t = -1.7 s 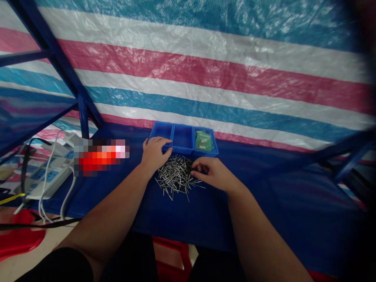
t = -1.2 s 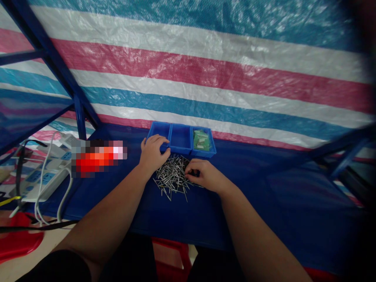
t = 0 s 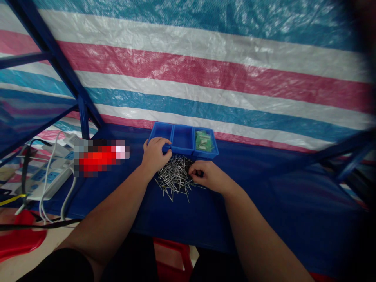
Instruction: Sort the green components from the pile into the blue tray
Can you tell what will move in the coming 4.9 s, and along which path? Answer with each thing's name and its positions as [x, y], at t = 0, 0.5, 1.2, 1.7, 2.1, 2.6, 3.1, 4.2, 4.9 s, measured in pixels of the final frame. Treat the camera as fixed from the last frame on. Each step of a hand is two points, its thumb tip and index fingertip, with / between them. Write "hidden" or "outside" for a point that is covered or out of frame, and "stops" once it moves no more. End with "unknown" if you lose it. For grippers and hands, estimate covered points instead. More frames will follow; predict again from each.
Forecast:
blue plastic tray: [206, 143] [206, 143] [206, 143] [206, 143] [206, 143] [206, 143] [209, 144] [187, 158] [185, 151]
left hand: [170, 150]/[171, 144] [169, 149]/[171, 144] [181, 157]/[185, 154] [188, 163]/[187, 163] [184, 159]/[184, 161] [178, 151]/[178, 153] [177, 163]/[176, 166] [184, 160]/[172, 129] [184, 157]/[175, 136]
right hand: [195, 176]/[190, 176] [195, 173]/[191, 174] [197, 160]/[195, 160] [195, 160]/[193, 160] [195, 160]/[194, 159] [212, 151]/[214, 147] [221, 149]/[222, 152] [206, 154]/[210, 154] [201, 157]/[204, 148]

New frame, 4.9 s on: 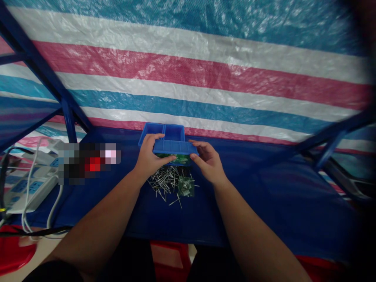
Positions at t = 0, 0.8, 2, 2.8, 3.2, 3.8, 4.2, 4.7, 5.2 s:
blue plastic tray: [175, 150] [176, 153] [182, 152] [191, 146] [201, 137] [203, 140] [195, 141] stops
left hand: [175, 157]/[165, 136] [171, 175]/[172, 144] [162, 184]/[165, 135] [172, 165]/[168, 139] [171, 166]/[173, 150] [162, 149]/[164, 147] [160, 149]/[160, 143] [161, 149]/[163, 144] [161, 148]/[164, 145]
right hand: [191, 155]/[194, 146] [191, 163]/[195, 151] [198, 162]/[206, 152] [207, 155]/[219, 147] [220, 144]/[230, 142] [214, 140]/[216, 143] [206, 147]/[205, 148] [188, 164]/[187, 159] [188, 162]/[182, 158]

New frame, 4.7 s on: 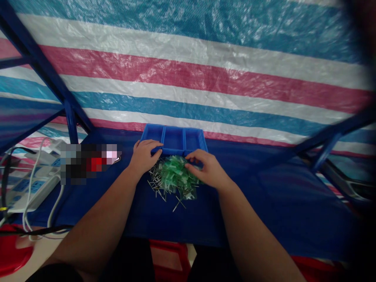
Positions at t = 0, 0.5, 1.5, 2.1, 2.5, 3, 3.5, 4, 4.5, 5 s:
green component packet: hidden hidden [170, 146] [179, 152] [191, 142] [193, 142] [193, 142] hidden hidden hidden
green component packet: hidden hidden hidden hidden hidden hidden [179, 157] [193, 144] [193, 144] hidden
green component packet: hidden hidden hidden hidden hidden hidden hidden hidden [172, 155] [181, 152]
left hand: [161, 150]/[163, 145] [162, 149]/[164, 145] [166, 148]/[168, 146] [173, 159]/[175, 153] [171, 159]/[173, 149] [172, 161]/[176, 160] [174, 157]/[174, 152] [172, 164]/[174, 158] [167, 150]/[168, 150] [171, 151]/[172, 145]
right hand: [188, 164]/[186, 160] [188, 163]/[182, 159] [206, 143]/[206, 143] [186, 161]/[186, 151] [199, 149]/[198, 148] [192, 155]/[190, 153] [185, 158]/[187, 160] [204, 146]/[212, 144] [197, 151]/[197, 146] [190, 159]/[184, 153]

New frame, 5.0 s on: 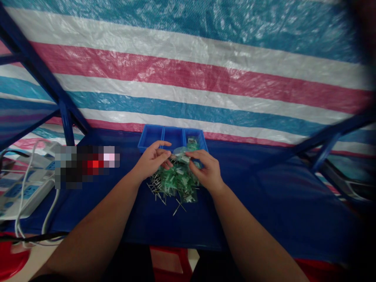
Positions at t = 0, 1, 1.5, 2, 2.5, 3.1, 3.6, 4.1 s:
green component packet: [182, 154] [194, 145] [194, 145] [194, 145] hidden hidden hidden hidden
green component packet: hidden hidden hidden [182, 167] [197, 146] [193, 144] [193, 144] hidden
green component packet: hidden hidden [170, 167] [170, 166] [173, 157] [176, 158] [182, 159] [193, 144]
left hand: [171, 153]/[171, 146] [169, 166]/[172, 167] [164, 163]/[171, 160] [167, 163]/[172, 160] [168, 156]/[166, 156] [171, 155]/[169, 154] [172, 154]/[172, 149] [171, 163]/[171, 158]
right hand: [190, 161]/[185, 155] [184, 166]/[182, 165] [179, 179]/[174, 167] [185, 163]/[184, 162] [206, 145]/[207, 145] [192, 159]/[190, 150] [190, 159]/[187, 156] [202, 148]/[211, 144]

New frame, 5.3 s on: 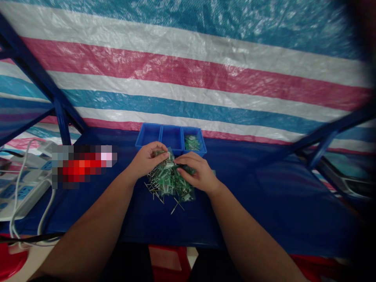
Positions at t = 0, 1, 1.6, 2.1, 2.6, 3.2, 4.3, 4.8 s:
green component packet: [168, 159] [191, 143] [191, 141] [191, 141] hidden hidden hidden hidden
green component packet: hidden hidden [181, 172] [188, 152] [194, 142] [192, 142] [191, 142] hidden
green component packet: hidden hidden hidden [165, 169] [167, 165] [169, 164] [177, 159] [192, 144]
left hand: [169, 155]/[167, 153] [167, 158]/[168, 154] [170, 173]/[174, 167] [167, 162]/[170, 159] [168, 158]/[167, 157] [169, 158]/[167, 157] [170, 156]/[169, 151] [171, 159]/[169, 155]
right hand: [180, 170]/[174, 163] [197, 149]/[197, 144] [177, 184]/[175, 168] [193, 151]/[192, 149] [202, 145]/[206, 141] [194, 150]/[194, 149] [186, 156]/[186, 155] [199, 148]/[200, 144]

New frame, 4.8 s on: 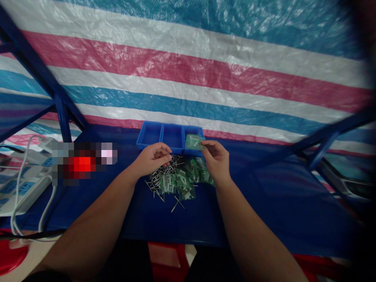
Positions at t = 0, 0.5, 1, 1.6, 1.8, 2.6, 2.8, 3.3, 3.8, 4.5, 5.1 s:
green component packet: hidden hidden hidden hidden hidden [180, 172] [180, 170] [179, 164] [178, 164] [186, 151] [191, 141]
left hand: [172, 158]/[171, 153] [172, 158]/[170, 154] [173, 170]/[176, 167] [179, 184]/[183, 175] [179, 183]/[182, 176] [176, 170]/[179, 170] [176, 167]/[178, 167] [176, 162]/[175, 160] [175, 162]/[175, 160] [174, 157]/[172, 152] [176, 162]/[175, 158]
right hand: [200, 147]/[201, 143] [204, 144]/[205, 143] [208, 142]/[208, 142] [202, 145]/[203, 143] [203, 144]/[205, 140] [193, 148]/[194, 143] [192, 148]/[192, 143] [188, 152]/[185, 143] [193, 148]/[194, 144] [191, 153]/[188, 146] [191, 149]/[190, 146]

